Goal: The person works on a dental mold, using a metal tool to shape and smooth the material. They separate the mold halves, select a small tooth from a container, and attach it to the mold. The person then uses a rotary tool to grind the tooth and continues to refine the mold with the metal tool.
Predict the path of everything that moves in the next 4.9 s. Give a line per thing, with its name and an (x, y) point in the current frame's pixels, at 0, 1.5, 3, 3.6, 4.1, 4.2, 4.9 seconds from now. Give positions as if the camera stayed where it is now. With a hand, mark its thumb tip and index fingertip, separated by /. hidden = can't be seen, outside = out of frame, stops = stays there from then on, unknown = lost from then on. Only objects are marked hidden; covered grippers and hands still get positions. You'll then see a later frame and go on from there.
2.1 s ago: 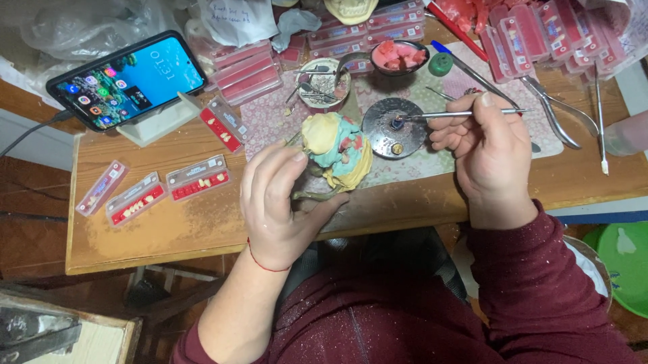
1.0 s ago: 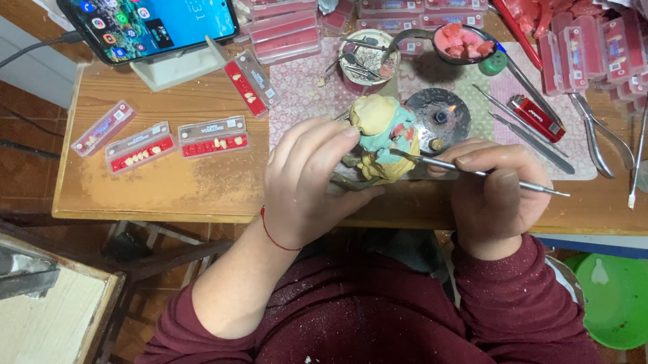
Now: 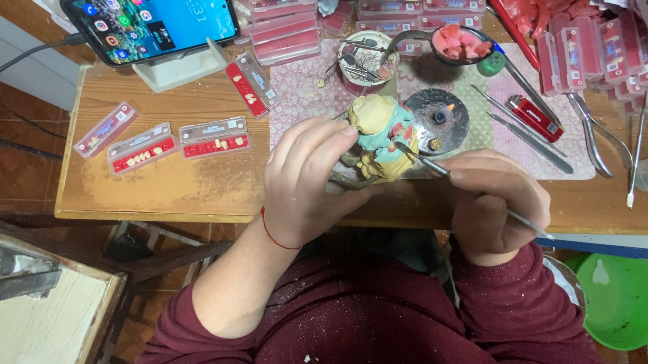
metal wax carving tool: (475, 190) (522, 142) (475, 202) (469, 205) (462, 205) (460, 208) (457, 209)
right hand: (497, 198)/(465, 175) (534, 126)/(499, 133) (485, 205)/(461, 182) (477, 207)/(460, 183) (461, 214)/(453, 187) (460, 215)/(449, 190) (452, 216)/(443, 191)

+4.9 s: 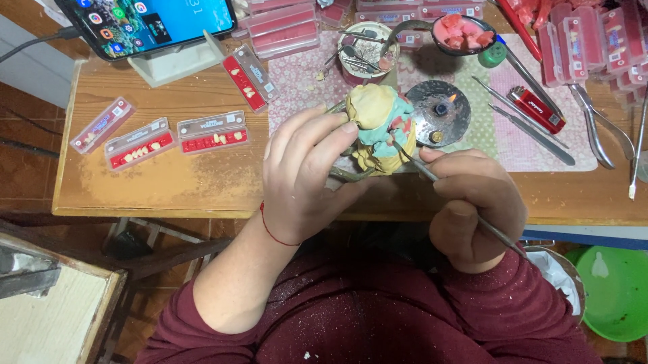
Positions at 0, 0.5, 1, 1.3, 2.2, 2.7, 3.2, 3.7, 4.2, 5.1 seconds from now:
metal wax carving tool: (459, 198) (458, 205) (457, 210) (464, 207) (463, 210) (475, 206) (491, 183) (498, 178) (497, 177) (489, 187)
right hand: (455, 205)/(445, 181) (447, 206)/(441, 182) (446, 207)/(439, 189) (451, 206)/(446, 185) (456, 203)/(444, 189) (467, 193)/(461, 183) (481, 170)/(487, 157) (486, 164)/(496, 147) (483, 161)/(498, 143) (471, 179)/(467, 165)

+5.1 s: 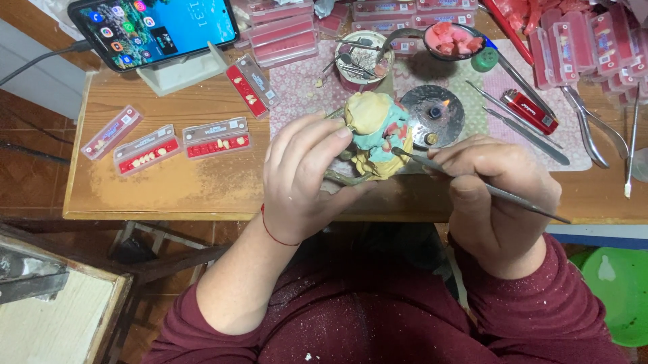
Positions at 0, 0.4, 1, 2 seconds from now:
right hand: (463, 177)/(460, 165) (454, 180)/(452, 173) (453, 179)/(453, 171) (446, 177)/(448, 175)

